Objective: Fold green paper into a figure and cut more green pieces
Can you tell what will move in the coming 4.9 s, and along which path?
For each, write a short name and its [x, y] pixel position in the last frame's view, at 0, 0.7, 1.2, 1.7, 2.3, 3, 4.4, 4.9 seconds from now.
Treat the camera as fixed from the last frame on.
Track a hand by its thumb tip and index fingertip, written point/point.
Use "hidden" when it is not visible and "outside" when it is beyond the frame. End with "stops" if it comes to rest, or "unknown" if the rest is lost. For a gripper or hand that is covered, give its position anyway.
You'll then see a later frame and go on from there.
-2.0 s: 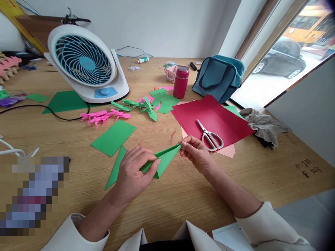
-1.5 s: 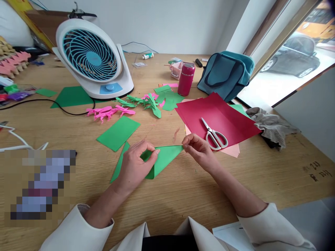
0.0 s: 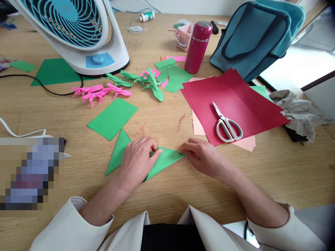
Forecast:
folded green paper: [164, 160] [165, 161] [163, 153] [165, 151] [161, 151] [157, 152] [156, 152] [153, 152]
left hand: [159, 150]/[155, 153] [159, 151]/[164, 152] [168, 168]/[169, 157] [174, 176]/[171, 155] [173, 178]/[171, 156] [173, 184]/[171, 154] [178, 188]/[178, 157] [183, 193]/[178, 157]
right hand: [189, 152]/[180, 155] [189, 151]/[181, 154] [188, 151]/[181, 155] [187, 150]/[180, 156] [195, 161]/[182, 153] [190, 171]/[183, 154] [189, 175]/[181, 156] [188, 175]/[181, 156]

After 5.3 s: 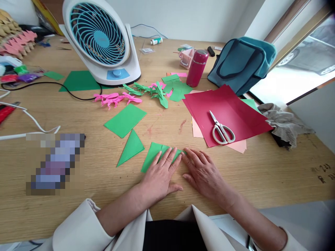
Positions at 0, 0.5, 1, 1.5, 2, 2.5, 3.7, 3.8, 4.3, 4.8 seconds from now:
folded green paper: [158, 150] [158, 150] [162, 152] [164, 154] [163, 148] [163, 153] [160, 143] [161, 142] [177, 148] [174, 138]
left hand: [183, 188]/[181, 155] [182, 187]/[180, 156] [172, 197]/[169, 162] [166, 186]/[166, 165] [161, 160]/[164, 161] [163, 142]/[161, 147] [153, 134]/[150, 136] [154, 135]/[153, 136] [152, 134]/[162, 138] [151, 131]/[161, 123]
right hand: [184, 174]/[181, 155] [184, 175]/[181, 156] [184, 175]/[184, 153] [183, 168]/[185, 150] [177, 157]/[173, 151] [171, 148]/[174, 156] [184, 139]/[184, 146] [185, 140]/[184, 146] [181, 135]/[174, 133] [179, 140]/[177, 141]

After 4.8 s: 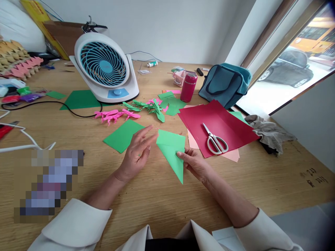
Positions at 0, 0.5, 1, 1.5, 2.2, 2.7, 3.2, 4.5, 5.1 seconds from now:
folded green paper: [172, 151] [168, 150] [171, 147] [172, 148] [159, 141] [166, 155] [168, 150] [153, 140] [147, 135]
white-handled scissors: [214, 139] [214, 139] [214, 139] [214, 139] [214, 139] [214, 139] [214, 139] [213, 138] [188, 152]
left hand: [150, 146]/[160, 138] [159, 147]/[156, 153] [159, 148]/[157, 156] [166, 153]/[157, 160] [147, 137]/[142, 144] [156, 143]/[151, 152] [160, 148]/[156, 149] [151, 144]/[152, 139] [146, 140]/[142, 127]
right hand: [176, 153]/[175, 153] [170, 158]/[171, 157] [163, 165]/[166, 164] [164, 165]/[173, 168] [163, 168]/[170, 172] [169, 158]/[168, 162] [171, 154]/[173, 163] [213, 142]/[218, 143] [184, 159]/[186, 161]

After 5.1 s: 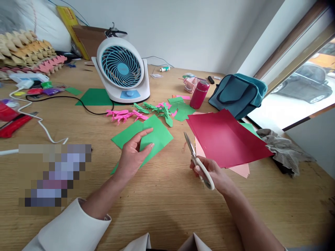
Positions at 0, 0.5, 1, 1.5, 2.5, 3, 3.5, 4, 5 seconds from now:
folded green paper: [157, 138] [158, 139] [161, 144] [162, 145] [162, 146] [163, 146] [162, 145] [161, 145] [162, 150]
white-handled scissors: [197, 161] [188, 174] [187, 174] [187, 174] [187, 174] [187, 174] [187, 173] stops
left hand: [155, 144]/[152, 130] [158, 147]/[154, 130] [162, 151]/[160, 135] [163, 153]/[161, 136] [164, 153]/[161, 136] [164, 152]/[161, 136] [164, 152]/[161, 136] [162, 152]/[158, 133] [166, 155]/[162, 134]
right hand: [192, 168]/[193, 170] [182, 180]/[187, 186] [180, 181]/[187, 187] [180, 180]/[187, 187] [179, 180]/[186, 187] [179, 180]/[186, 187] [179, 178]/[186, 188] [178, 179]/[186, 186] [178, 178]/[186, 185]

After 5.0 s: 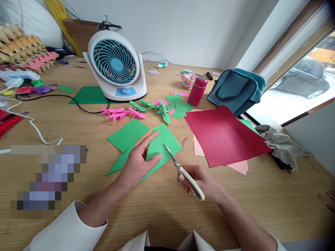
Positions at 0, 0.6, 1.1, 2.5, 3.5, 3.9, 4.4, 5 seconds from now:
folded green paper: [159, 149] [159, 148] [161, 151] [164, 159] [163, 160] [164, 164] [162, 165] [163, 167]
left hand: [163, 154]/[158, 133] [163, 155]/[158, 133] [165, 157]/[161, 134] [161, 153]/[160, 148] [161, 154]/[161, 148] stops

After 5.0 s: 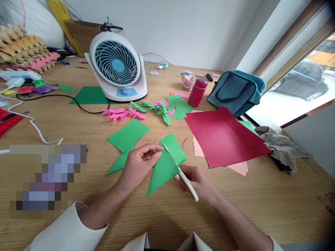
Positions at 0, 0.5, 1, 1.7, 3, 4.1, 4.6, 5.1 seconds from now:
white-handled scissors: [181, 172] [181, 172] [180, 173] [180, 172] [221, 153] [221, 153] [221, 153] hidden
small green paper strip: hidden hidden hidden [182, 155] [181, 158] [183, 163] [183, 128] [180, 105]
right hand: [172, 178]/[182, 184] [172, 177]/[181, 184] [172, 178]/[181, 183] [173, 178]/[181, 182] [180, 171]/[183, 157] [186, 164]/[180, 155] [182, 129]/[184, 120] [183, 110]/[189, 102]

